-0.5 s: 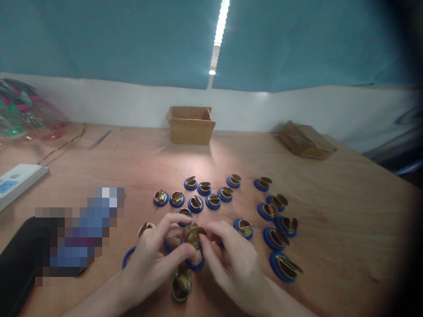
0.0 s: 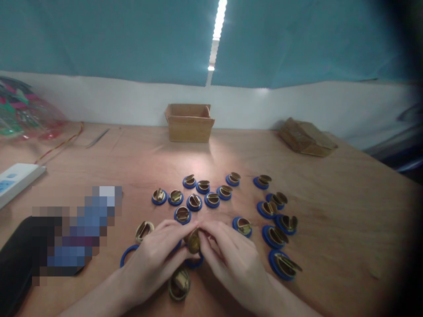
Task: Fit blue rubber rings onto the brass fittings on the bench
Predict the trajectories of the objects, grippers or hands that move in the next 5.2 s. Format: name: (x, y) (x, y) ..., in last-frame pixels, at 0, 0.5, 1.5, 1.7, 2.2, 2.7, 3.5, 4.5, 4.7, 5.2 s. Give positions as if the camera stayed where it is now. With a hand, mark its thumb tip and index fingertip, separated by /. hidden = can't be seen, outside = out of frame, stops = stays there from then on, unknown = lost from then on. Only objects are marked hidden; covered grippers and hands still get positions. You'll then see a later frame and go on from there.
brass fitting with flap: (193, 240) (192, 240) (190, 236) (191, 240) (192, 244) (160, 198) (142, 218) stops
brass fitting with flap: hidden (222, 227) (222, 227) (222, 227) (222, 227) (222, 227) (218, 224) (191, 238) stops
blue rubber ring: hidden (221, 229) (221, 229) (221, 229) (221, 229) (221, 229) (217, 226) (189, 232) (188, 234) (188, 236)
left hand: (189, 247)/(202, 223) (192, 250)/(196, 227) (188, 245)/(192, 226) (185, 246)/(194, 226) (185, 248)/(195, 230) (160, 205)/(163, 190) (149, 209)/(140, 214) (189, 244)/(199, 225) (189, 245)/(197, 232) (187, 249)/(195, 233)
right hand: (205, 237)/(196, 229) (206, 237)/(194, 225) (204, 239)/(194, 239) (198, 242)/(200, 259) (199, 243)/(210, 264) (193, 254)/(199, 264) (224, 221)/(220, 225) (207, 240)/(200, 233) stops

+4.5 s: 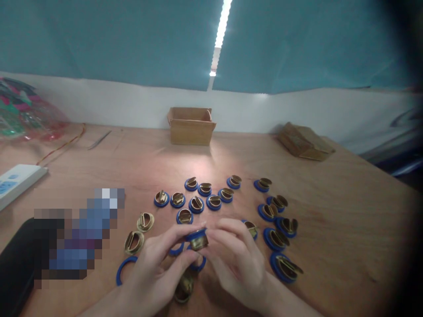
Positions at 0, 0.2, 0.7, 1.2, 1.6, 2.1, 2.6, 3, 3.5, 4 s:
brass fitting with flap: (198, 240) (198, 239) (197, 240) (199, 241) (199, 243) (202, 231) (198, 228) (197, 232) (196, 238) (194, 240)
blue rubber ring: (195, 234) (195, 236) (194, 238) (198, 244) (199, 246) (203, 235) (198, 233) (198, 237) (197, 244) (196, 246)
left hand: (193, 247)/(203, 227) (193, 247)/(201, 234) (191, 251)/(199, 235) (191, 249)/(201, 236) (190, 251)/(202, 236) (185, 244)/(196, 235) (186, 241)/(187, 229) (185, 245)/(187, 241) (187, 249)/(188, 253) (188, 249)/(178, 267)
right hand: (212, 242)/(205, 235) (211, 241)/(205, 231) (211, 241)/(204, 234) (211, 241)/(202, 238) (210, 243)/(202, 229) (209, 238)/(207, 226) (207, 238)/(201, 229) (208, 238)/(203, 235) (209, 242)/(203, 240) (208, 244)/(202, 243)

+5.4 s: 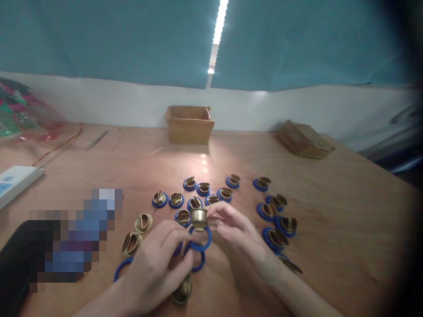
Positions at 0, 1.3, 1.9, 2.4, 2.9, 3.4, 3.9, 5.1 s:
brass fitting with flap: (198, 219) (198, 247) (194, 239) (196, 249) (195, 250) (190, 235) (136, 194) hidden
left hand: (187, 247)/(195, 247) (186, 251)/(201, 234) (183, 248)/(196, 227) (192, 256)/(198, 235) (193, 258)/(199, 236) (183, 242)/(190, 221) (145, 189)/(138, 189) (169, 213)/(175, 207)
right hand: (218, 226)/(211, 217) (206, 237)/(202, 239) (207, 238)/(199, 236) (203, 239)/(207, 254) (203, 253)/(217, 262) (212, 225)/(218, 251) (199, 237)/(211, 258) (206, 245)/(218, 261)

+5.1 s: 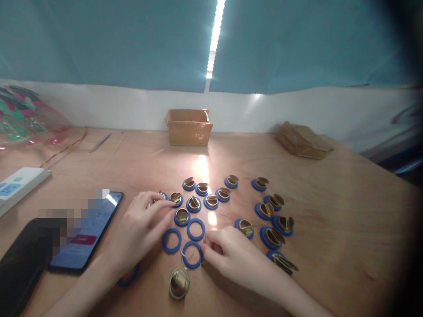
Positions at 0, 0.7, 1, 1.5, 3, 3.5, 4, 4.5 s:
brass fitting with flap: (182, 216) (181, 218) (189, 228) (189, 233) (190, 240) stops
blue rubber ring: (182, 218) (184, 219) (191, 224) (187, 227) (189, 233) stops
left hand: (168, 211)/(173, 205) (174, 214)/(173, 218) (184, 228)/(180, 231) (189, 242)/(192, 231) (199, 272)/(189, 239) (197, 269)/(187, 237) (200, 273)/(186, 240) (201, 271)/(186, 238)
right hand: (204, 242)/(215, 257) (198, 229)/(202, 239) (194, 237)/(195, 232) (204, 238)/(195, 222) (204, 243)/(198, 234) (203, 237)/(198, 233) (204, 235)/(200, 237) (205, 236)/(201, 237)

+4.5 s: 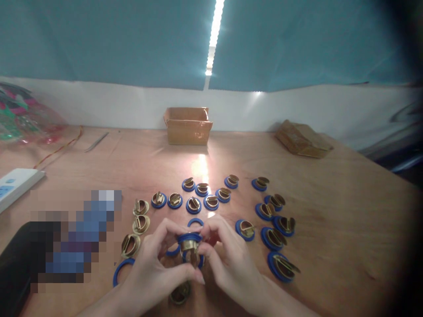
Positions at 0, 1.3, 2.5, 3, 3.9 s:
left hand: (202, 276)/(186, 242) (197, 270)/(183, 236) (198, 276)/(198, 236) (197, 267)/(195, 231) (190, 250)/(190, 225)
right hand: (206, 239)/(202, 241) (201, 242)/(194, 231) (209, 249)/(202, 252) (206, 254)/(199, 258) (199, 234)/(196, 234)

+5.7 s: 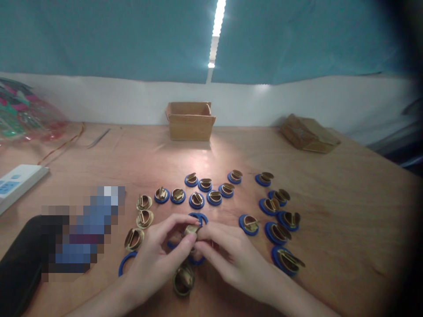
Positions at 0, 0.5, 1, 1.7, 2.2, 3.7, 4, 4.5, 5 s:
brass fitting with flap: (192, 234) (195, 238) (171, 213) stops
brass fitting with flap: (196, 199) (196, 199) (196, 199) (196, 202) (185, 227) (196, 241) (196, 238) (194, 235) (194, 234)
blue rubber ring: (196, 202) (196, 202) (196, 202) (195, 205) (185, 223) (195, 234) (196, 237) (194, 233) (195, 239)
left hand: (194, 234)/(199, 224) (191, 231)/(199, 225) (174, 216)/(178, 202) (179, 219)/(185, 215) (182, 216)/(195, 210) (199, 250)/(207, 221) (195, 250)/(206, 226) (192, 243)/(199, 220) (190, 240)/(195, 219)
right hand: (199, 246)/(200, 255) (206, 236)/(218, 257) (202, 228)/(214, 247) (197, 230)/(195, 201) (205, 257)/(185, 233) (211, 232)/(201, 236) (212, 236)/(203, 237) (208, 238)/(200, 242) (205, 226)/(203, 227)

